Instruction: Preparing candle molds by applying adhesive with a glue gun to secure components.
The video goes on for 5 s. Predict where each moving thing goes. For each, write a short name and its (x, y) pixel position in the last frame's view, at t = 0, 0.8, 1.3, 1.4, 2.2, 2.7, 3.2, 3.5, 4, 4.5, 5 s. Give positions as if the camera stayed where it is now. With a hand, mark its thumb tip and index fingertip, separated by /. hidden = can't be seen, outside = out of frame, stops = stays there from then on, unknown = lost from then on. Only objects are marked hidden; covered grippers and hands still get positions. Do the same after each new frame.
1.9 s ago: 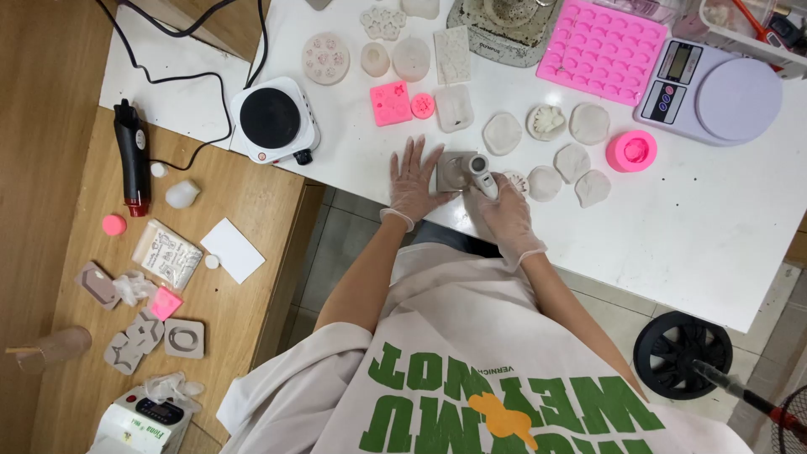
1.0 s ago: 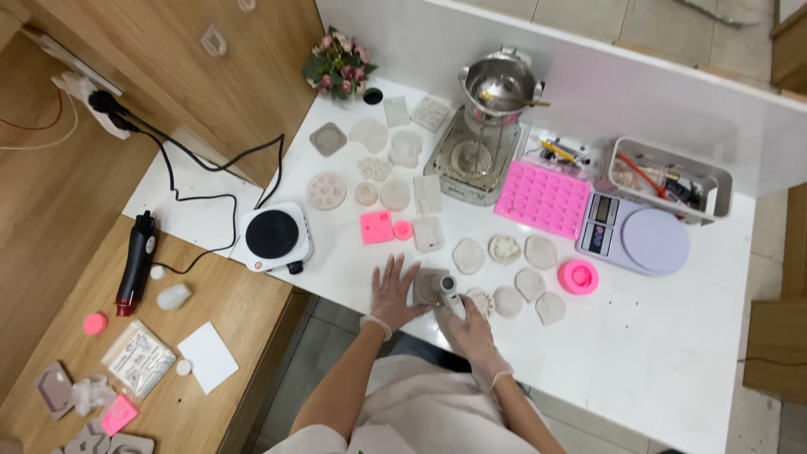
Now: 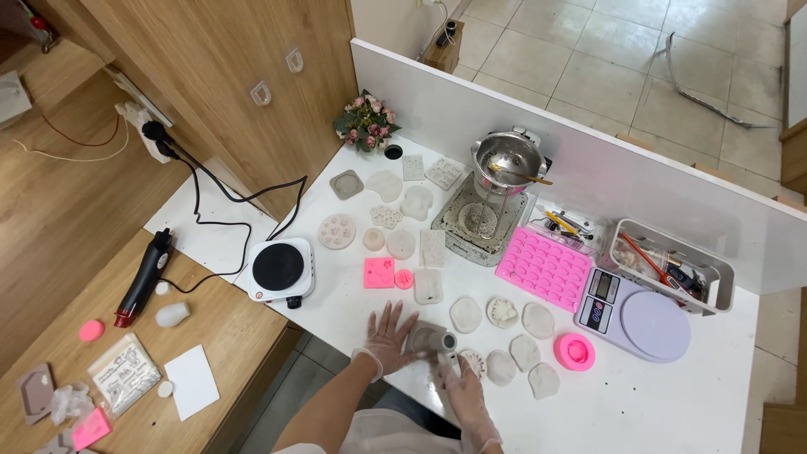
white handheld glue gun: (448, 351) (462, 351) (458, 352) (447, 356) (454, 353) (463, 353) (450, 362) (450, 362) (468, 349) (467, 355) (441, 366)
right hand: (439, 362)/(459, 358) (466, 359)/(461, 361) (460, 360)/(458, 358) (452, 369)/(452, 359) (463, 363)/(443, 375) (464, 359)/(461, 357) (438, 373)/(456, 365) (438, 382)/(461, 366) (451, 359)/(451, 369) (449, 369)/(475, 362) (428, 381)/(440, 368)

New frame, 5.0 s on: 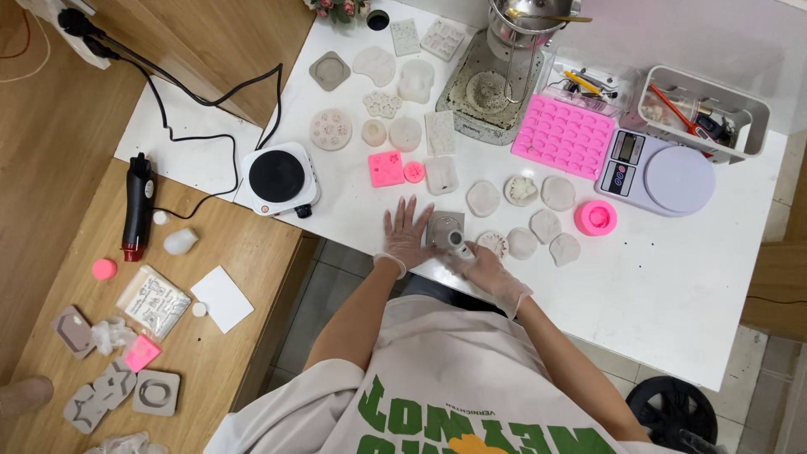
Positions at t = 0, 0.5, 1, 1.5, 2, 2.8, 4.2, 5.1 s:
white handheld glue gun: (459, 246) (461, 224) (464, 230) (447, 250) (464, 238) (459, 252) (488, 219) (494, 220)
left hand: (440, 249)/(430, 205) (443, 247)/(431, 202) (442, 248)/(430, 204) (435, 249)/(430, 204) (439, 247)/(430, 203) (441, 236)/(430, 204) (443, 238)/(433, 206) (447, 266)/(430, 201)
right hand: (447, 261)/(457, 249) (452, 235)/(469, 224) (457, 238)/(471, 227) (439, 265)/(451, 248) (454, 253)/(467, 238) (451, 265)/(462, 250) (485, 236)/(497, 218) (487, 231)/(504, 219)

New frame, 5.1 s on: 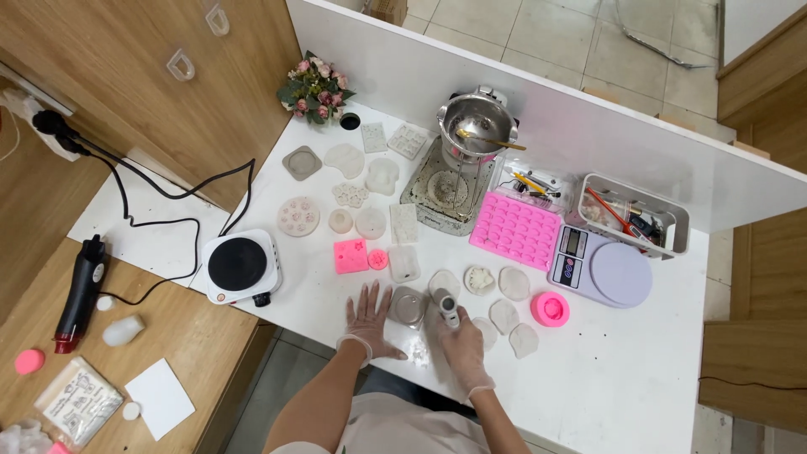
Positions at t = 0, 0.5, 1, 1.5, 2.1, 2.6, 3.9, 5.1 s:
white handheld glue gun: (448, 310) (419, 325) (420, 323) (421, 316) (436, 308) (434, 318) (431, 307) (439, 311)
right hand: (440, 322)/(458, 308) (415, 336)/(428, 319) (412, 336)/(428, 318) (413, 331)/(423, 314) (424, 320)/(440, 309) (425, 331)/(439, 319) (423, 320)/(435, 308) (430, 332)/(445, 322)

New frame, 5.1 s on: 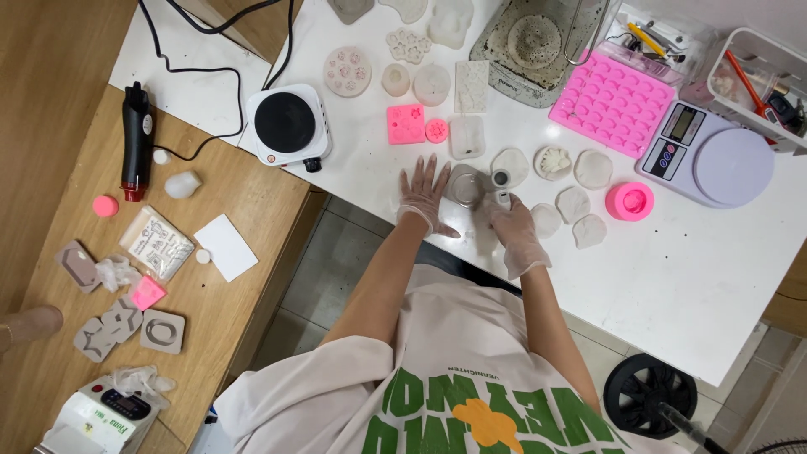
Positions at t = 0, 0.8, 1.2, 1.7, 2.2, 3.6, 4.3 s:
white handheld glue gun: (499, 188) (488, 198) (489, 200) (480, 201) (482, 204) (495, 202) (491, 197)
right hand: (487, 210)/(504, 200) (481, 218)/(492, 197) (486, 213)/(493, 198) (479, 215)/(488, 201) (484, 218)/(495, 205) (484, 231)/(498, 209) (480, 212)/(497, 198)

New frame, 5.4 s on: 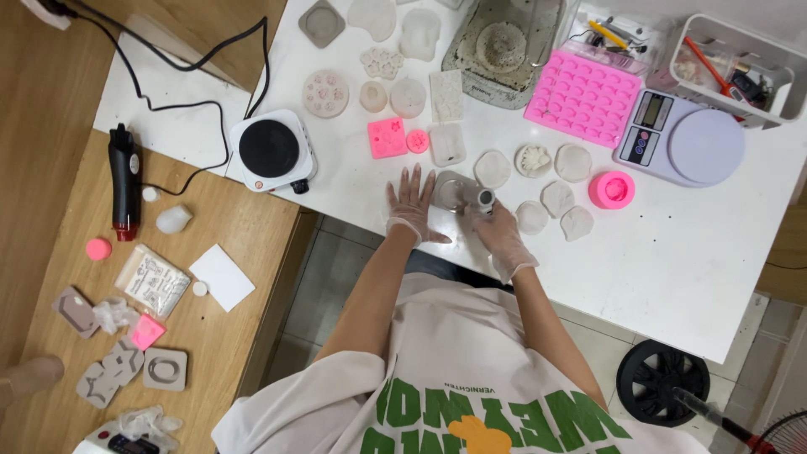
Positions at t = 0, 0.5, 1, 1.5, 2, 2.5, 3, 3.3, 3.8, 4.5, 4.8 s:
white handheld glue gun: (483, 201) (488, 182) (477, 191) (470, 187) (462, 186) (476, 184) (485, 184) (486, 189) (477, 199) (502, 191) (501, 192)
left hand: (448, 241)/(431, 172) (450, 225)/(435, 155) (453, 233)/(434, 164) (454, 236)/(434, 167) (453, 242)/(435, 169) (452, 239)/(434, 166) (455, 243)/(437, 169) stops
right hand: (470, 214)/(483, 201) (480, 196)/(491, 181) (470, 199)/(483, 189) (461, 200)/(478, 191) (448, 202)/(461, 182) (463, 199)/(488, 180) (475, 199)/(492, 177) (475, 204)/(494, 186) (466, 217)/(477, 199) (485, 210)/(505, 189) (488, 213)/(507, 193)

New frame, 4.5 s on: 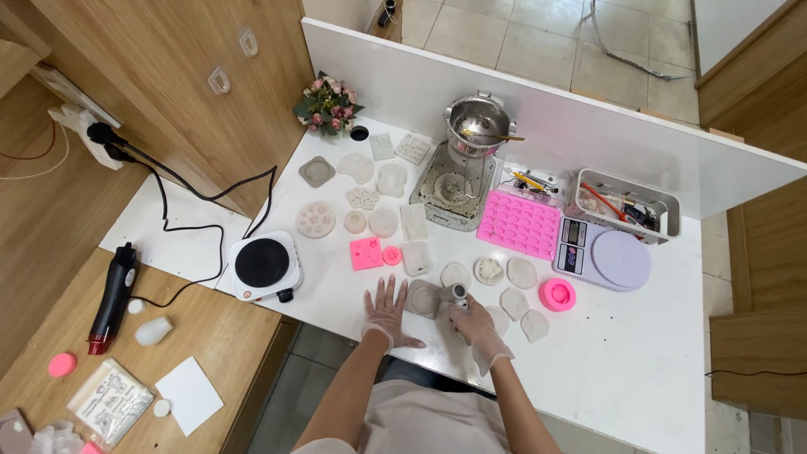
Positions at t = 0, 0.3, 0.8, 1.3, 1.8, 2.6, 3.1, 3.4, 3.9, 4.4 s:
white handheld glue gun: (458, 296) (457, 298) (458, 297) (448, 307) (451, 304) (449, 311) stops
right hand: (445, 312)/(461, 296) (448, 316)/(463, 300) (450, 311)/(464, 294) (437, 324)/(451, 305) (446, 319)/(453, 302) (443, 322)/(451, 308) (440, 314)/(451, 301) (452, 328)/(456, 308) (449, 321)/(452, 307) (443, 321)/(448, 307)

